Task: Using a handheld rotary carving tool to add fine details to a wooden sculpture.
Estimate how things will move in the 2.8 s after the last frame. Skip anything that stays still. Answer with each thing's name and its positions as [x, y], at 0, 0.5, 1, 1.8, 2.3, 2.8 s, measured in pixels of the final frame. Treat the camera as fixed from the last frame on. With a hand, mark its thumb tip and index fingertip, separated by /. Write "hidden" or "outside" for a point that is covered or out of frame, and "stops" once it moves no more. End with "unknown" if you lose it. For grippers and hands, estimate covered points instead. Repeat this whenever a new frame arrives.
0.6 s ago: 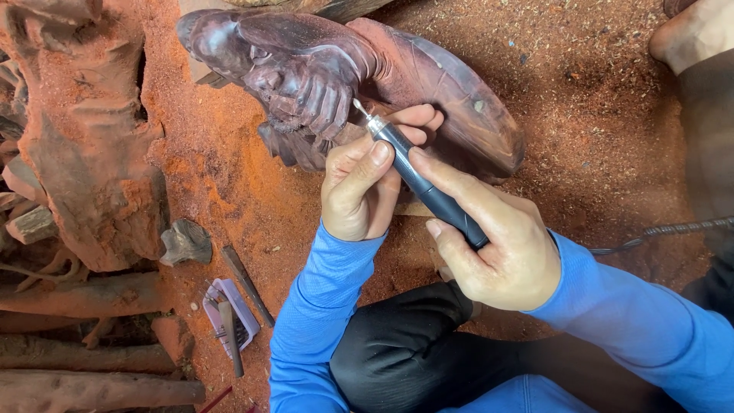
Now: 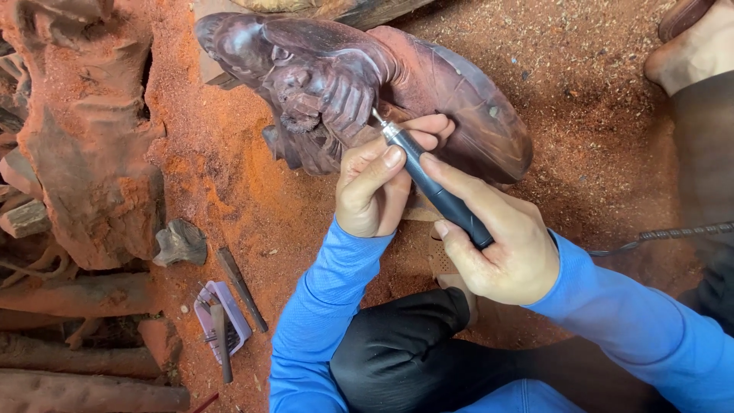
black handheld rotary carving tool: [437, 190] [436, 190] [436, 186] [429, 173] [421, 179] [419, 178]
left hand: [401, 155]/[430, 142] [400, 158]/[426, 143] [406, 151]/[427, 123] [411, 143]/[431, 119] [400, 153]/[421, 128] [402, 152]/[421, 127]
right hand: [446, 225]/[432, 165] [450, 217]/[432, 165] [446, 206]/[425, 167] [441, 196]/[430, 151] [429, 197]/[417, 163] [427, 196]/[417, 158]

